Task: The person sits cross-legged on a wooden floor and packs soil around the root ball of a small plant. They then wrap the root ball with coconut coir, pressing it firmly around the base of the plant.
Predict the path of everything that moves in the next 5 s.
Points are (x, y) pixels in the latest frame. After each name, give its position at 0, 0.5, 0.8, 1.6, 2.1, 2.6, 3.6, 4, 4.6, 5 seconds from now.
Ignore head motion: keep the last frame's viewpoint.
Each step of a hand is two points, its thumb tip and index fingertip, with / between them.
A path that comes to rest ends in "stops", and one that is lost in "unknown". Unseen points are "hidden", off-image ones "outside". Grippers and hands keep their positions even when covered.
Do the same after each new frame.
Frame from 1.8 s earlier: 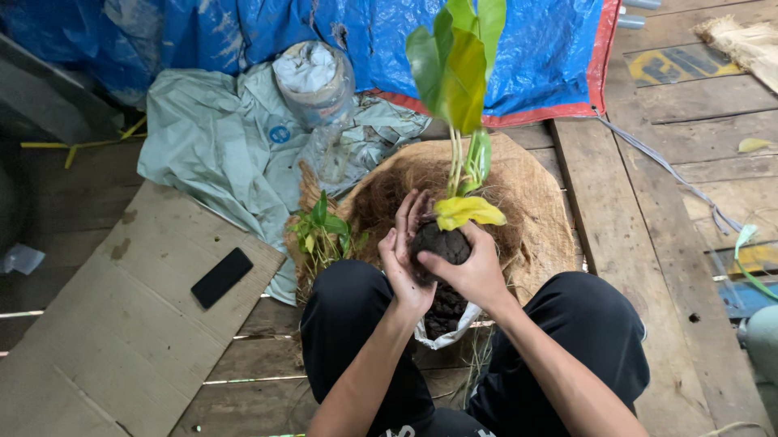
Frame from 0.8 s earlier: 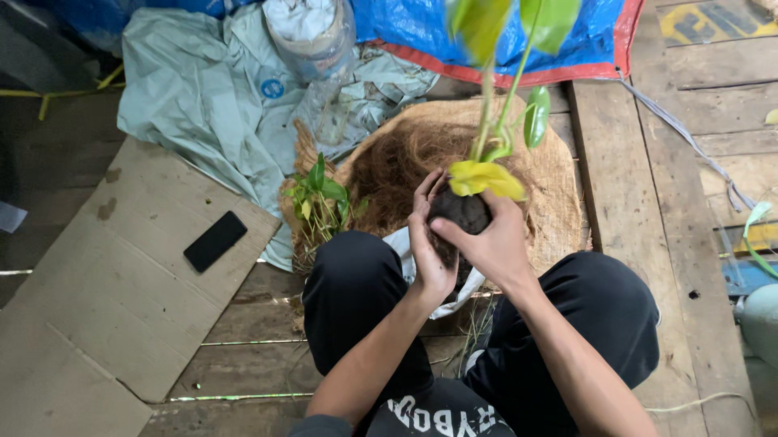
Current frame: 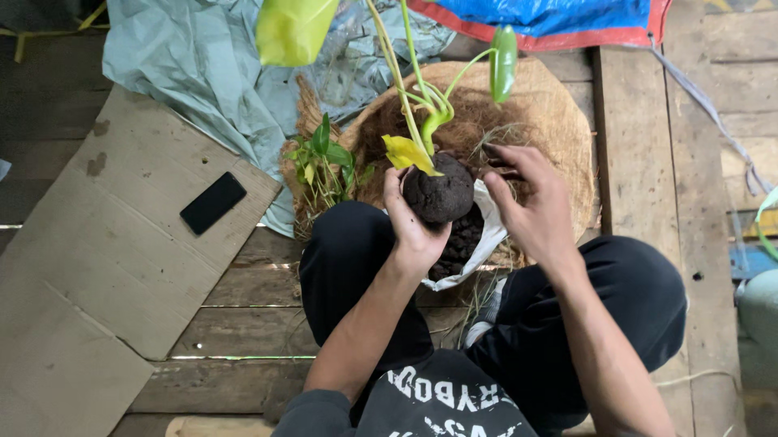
leafy plant with soil root ball: (438, 186) (428, 181) (423, 177) (424, 177) (416, 177) (408, 187) (404, 183) (407, 180) (409, 183) (417, 188)
handful of dark soil: hidden hidden hidden hidden hidden hidden hidden (455, 193) (480, 173) (496, 159)
left hand: (398, 165)/(427, 153) (391, 159)/(426, 145) (385, 156)/(422, 140) (387, 155)/(422, 140) (376, 155)/(415, 141) (363, 166)/(405, 151) (357, 162)/(403, 147) (368, 158)/(403, 144) (375, 161)/(405, 146) (382, 165)/(414, 152)
right hand: (485, 177)/(490, 146) (468, 176)/(482, 191) (458, 207)/(456, 199) (455, 218)/(463, 200) (431, 212)/(431, 178) (432, 203)/(433, 181) (445, 191)/(443, 193) (446, 200)/(448, 189) (478, 170)/(471, 171) (492, 166)/(479, 159)

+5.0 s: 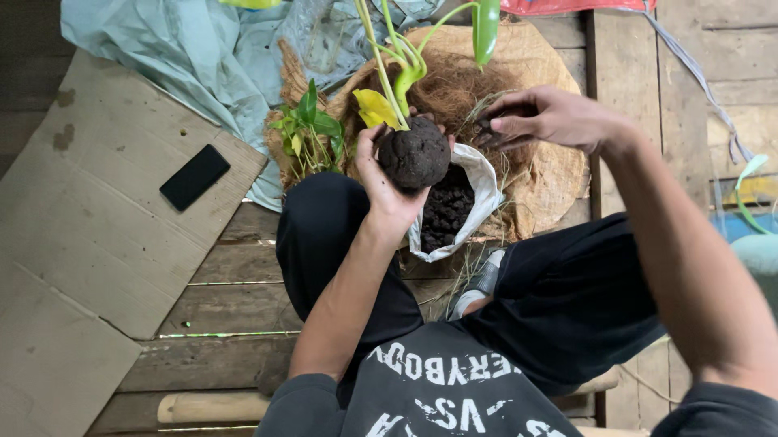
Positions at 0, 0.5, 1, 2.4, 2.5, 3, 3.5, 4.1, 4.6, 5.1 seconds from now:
leafy plant with soil root ball: (413, 152) (411, 150) (435, 151) (435, 154) (434, 154) (431, 155) (424, 152) (415, 152) (408, 150) (410, 147)
handful of dark soil: (498, 121) (495, 121) (508, 121) (491, 123) (486, 123) (462, 135) hidden hidden hidden hidden
left hand: (375, 125)/(410, 111) (371, 123)/(406, 108) (397, 124)/(430, 111) (397, 124)/(432, 113) (396, 124)/(432, 114) (396, 127)/(433, 116) (389, 127)/(421, 119) (370, 126)/(416, 113) (358, 122)/(404, 109) (361, 120)/(406, 104)
right hand: (494, 128)/(479, 122) (483, 137)/(472, 119) (493, 132)/(482, 120) (484, 130)/(473, 105) (476, 143)/(470, 111) (464, 166)/(452, 138) (449, 175)/(440, 141) (436, 201)/(427, 146) (435, 194)/(430, 146) (447, 178)/(441, 142)

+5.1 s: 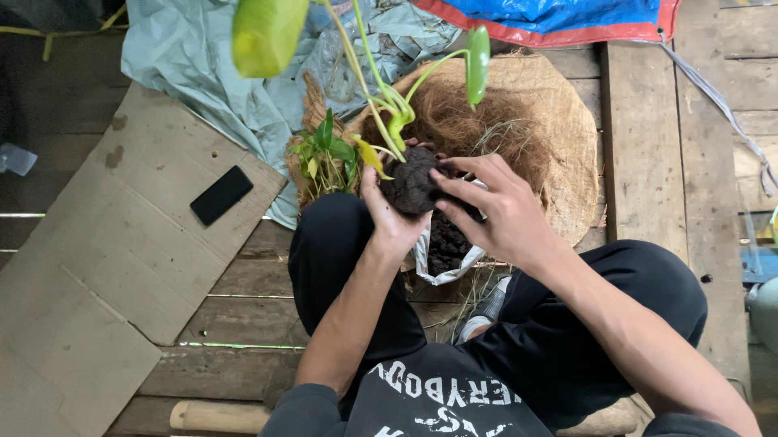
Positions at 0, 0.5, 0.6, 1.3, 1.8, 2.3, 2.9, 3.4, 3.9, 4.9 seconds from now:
leafy plant with soil root ball: (411, 178) (415, 179) (415, 177) (417, 180) (422, 182) (428, 183) (432, 188) (434, 185) (415, 175) (421, 174)
left hand: (370, 155)/(410, 140) (388, 153)/(421, 144) (388, 152)/(419, 143) (388, 152)/(420, 144) (395, 156)/(426, 146) (401, 157)/(432, 150) (405, 160)/(440, 154) (403, 153)/(436, 153) (378, 153)/(415, 139) (393, 148)/(422, 137)
right hand: (442, 207)/(435, 175) (445, 203)/(438, 174) (442, 208)/(437, 174) (441, 202)/(434, 175) (448, 205)/(440, 178) (443, 217)/(437, 180) (448, 218)/(439, 178) (448, 212)/(444, 164) (467, 190)/(473, 154) (450, 191)/(457, 163)

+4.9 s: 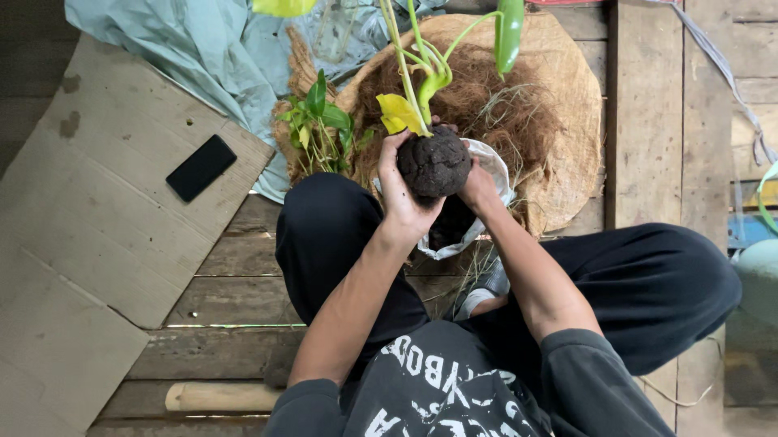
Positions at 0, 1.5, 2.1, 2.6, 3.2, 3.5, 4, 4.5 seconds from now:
leafy plant with soil root ball: (433, 161) (455, 157) (443, 134) (426, 140) (430, 144) (431, 143) (430, 138) (417, 124)
left hand: (402, 132)/(434, 120) (411, 114)/(464, 94) (403, 99)/(447, 82) (391, 112)/(427, 96) (394, 114)/(431, 101) (394, 114)/(433, 99) (395, 108)/(433, 94) (380, 96)/(418, 83)
right hand: (451, 172)/(459, 142) (494, 168)/(489, 143) (496, 171)/(482, 160) (515, 159)/(497, 141) (506, 153)/(489, 147) (509, 164)/(495, 153) (484, 163)/(487, 158) (489, 222)/(482, 196)

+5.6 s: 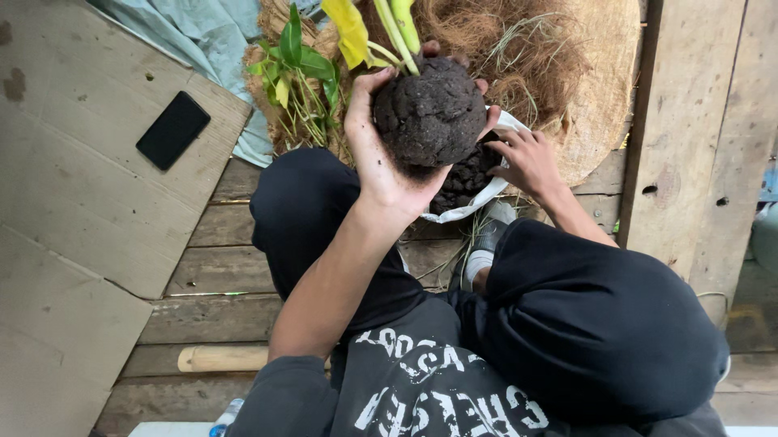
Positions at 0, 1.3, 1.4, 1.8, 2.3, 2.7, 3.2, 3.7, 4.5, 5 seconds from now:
right hand: (492, 173)/(487, 143) (512, 134)/(485, 137) (505, 138)/(485, 137) (484, 161)/(485, 144) (490, 144)/(483, 134) (476, 169)/(482, 153) (485, 159)/(498, 143) (483, 160)/(488, 136) (478, 169)/(483, 147) (482, 169)/(483, 147)

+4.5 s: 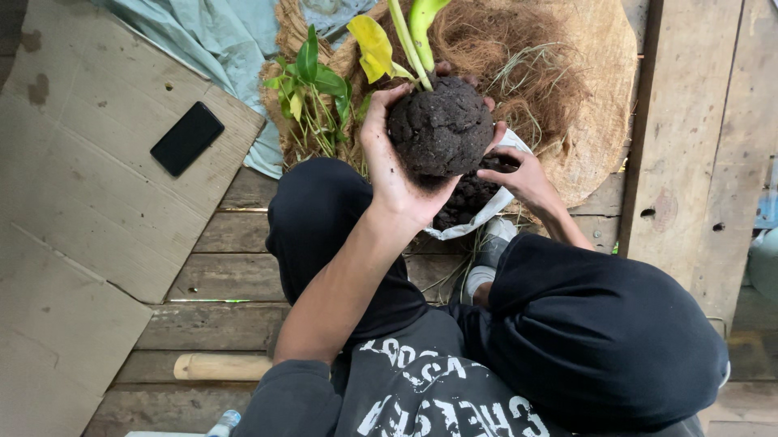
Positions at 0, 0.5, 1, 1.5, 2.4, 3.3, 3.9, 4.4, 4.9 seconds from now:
leafy plant with soil root ball: (440, 125) (439, 123) (439, 122) (439, 124) (451, 129) (479, 174) (485, 173) (486, 178) (479, 182)
handful of dark soil: (501, 163) (502, 160) (503, 157) (504, 160) (547, 143) (595, 106) (531, 146) (541, 159) hidden
left hand: (398, 87)/(444, 71) (399, 85)/(441, 71) (398, 85)/(440, 68) (395, 86)/(443, 70) (408, 90)/(455, 79) (418, 112)/(496, 110) (436, 99)/(505, 94) (435, 103)/(521, 90) (418, 99)/(519, 100)
right hand: (480, 178)/(486, 156) (485, 177)/(486, 156) (484, 171)/(488, 156) (487, 171)/(492, 163) (548, 151)/(544, 133) (590, 124)/(584, 76) (541, 183)/(529, 137) (554, 185)/(552, 141) (531, 215)/(526, 169)

